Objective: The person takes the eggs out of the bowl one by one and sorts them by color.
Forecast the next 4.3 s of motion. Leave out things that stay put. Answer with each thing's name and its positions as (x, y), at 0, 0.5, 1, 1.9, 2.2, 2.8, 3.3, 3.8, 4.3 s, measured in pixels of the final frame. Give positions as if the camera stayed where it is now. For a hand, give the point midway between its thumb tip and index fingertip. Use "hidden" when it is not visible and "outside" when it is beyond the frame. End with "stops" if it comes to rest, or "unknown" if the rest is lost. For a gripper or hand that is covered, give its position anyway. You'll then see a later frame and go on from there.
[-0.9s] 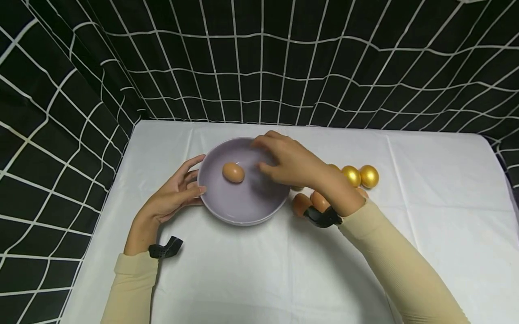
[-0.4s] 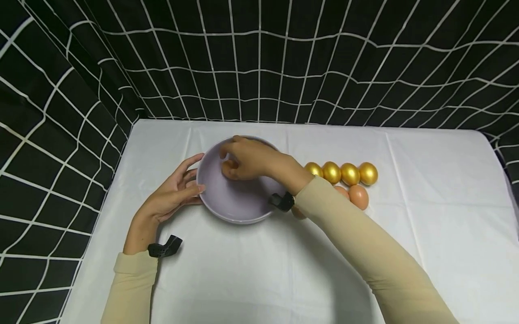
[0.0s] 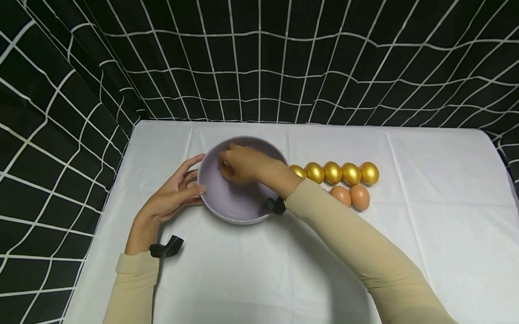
brown egg: (227, 167) (226, 168) (243, 165) (277, 174) (293, 178) (325, 182) (357, 185) (378, 191) (379, 196)
right hand: (239, 170) (237, 169) (252, 164) (289, 173) (303, 176) (334, 179) (361, 182) (379, 185) (378, 189)

